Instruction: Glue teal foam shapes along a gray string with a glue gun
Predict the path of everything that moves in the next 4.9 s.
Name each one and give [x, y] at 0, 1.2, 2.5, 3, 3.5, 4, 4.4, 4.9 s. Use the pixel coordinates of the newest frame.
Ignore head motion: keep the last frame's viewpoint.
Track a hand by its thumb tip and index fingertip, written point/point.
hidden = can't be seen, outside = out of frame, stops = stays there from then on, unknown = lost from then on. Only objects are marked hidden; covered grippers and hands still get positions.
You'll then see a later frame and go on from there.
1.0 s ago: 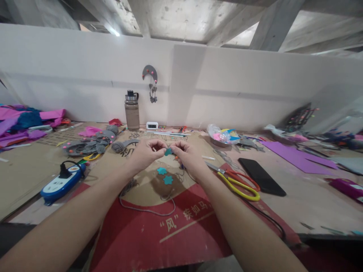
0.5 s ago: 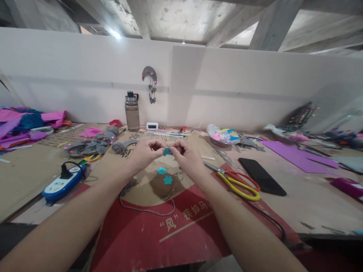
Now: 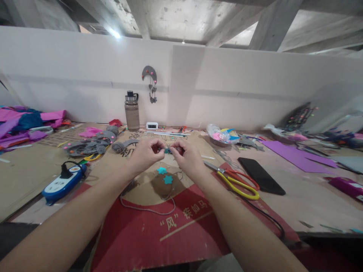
left hand: [163, 152]/[165, 151] [168, 149]/[168, 148] stops

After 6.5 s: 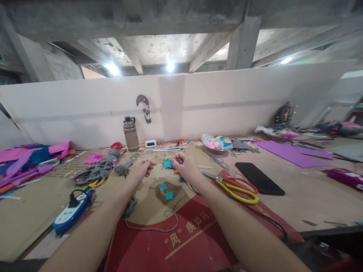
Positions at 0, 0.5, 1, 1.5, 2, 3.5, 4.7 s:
teal foam star: [167, 163] [166, 170] [166, 173] [163, 169] [163, 168] [148, 152] [146, 155]
gray string: [167, 230] [169, 231] [170, 231] [169, 231] [169, 231] [168, 230] [160, 226]
blue hot glue gun: [180, 175] hidden hidden hidden hidden [179, 169] [170, 151]
left hand: [152, 163]/[155, 164] [164, 166]/[165, 164] [164, 171]/[165, 171] [160, 166]/[161, 167] [162, 166]/[163, 166] [145, 151]/[144, 151] [144, 152]/[144, 154]

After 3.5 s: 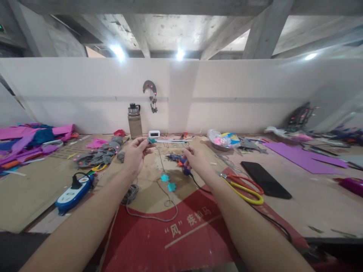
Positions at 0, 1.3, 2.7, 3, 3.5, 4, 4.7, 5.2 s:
teal foam star: [152, 141] [150, 144] [152, 147] [152, 146] [152, 146] [153, 145] [165, 156] [168, 155]
gray string: [168, 220] [160, 215] stops
blue hot glue gun: [183, 162] [176, 142] [170, 148] [171, 148] [174, 145] [181, 155] [190, 159] hidden
left hand: [149, 139]/[148, 140] [148, 141]/[148, 142] [151, 143]/[149, 145] [150, 143]/[149, 145] [149, 142]/[149, 144] [150, 145]/[150, 145] [161, 153]/[162, 152] [165, 154]/[165, 154]
right hand: [184, 150]/[182, 153] [175, 155]/[173, 148] [172, 160]/[170, 154] [171, 159]/[169, 153] [174, 158]/[172, 152] [182, 160]/[185, 162] [168, 156]/[173, 152] [172, 153]/[172, 156]

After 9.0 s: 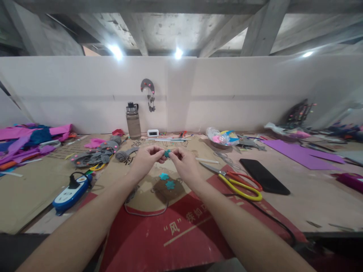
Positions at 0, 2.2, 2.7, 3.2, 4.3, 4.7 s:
teal foam star: [167, 153] [154, 145] [153, 144] [156, 149] stops
blue hot glue gun: hidden [180, 157] hidden hidden [172, 144] [173, 145]
left hand: [165, 151]/[166, 153] [152, 143]/[151, 145] [150, 143]/[149, 145] [154, 147]/[154, 149] stops
right hand: [171, 153]/[172, 158] [182, 163]/[184, 164] unknown

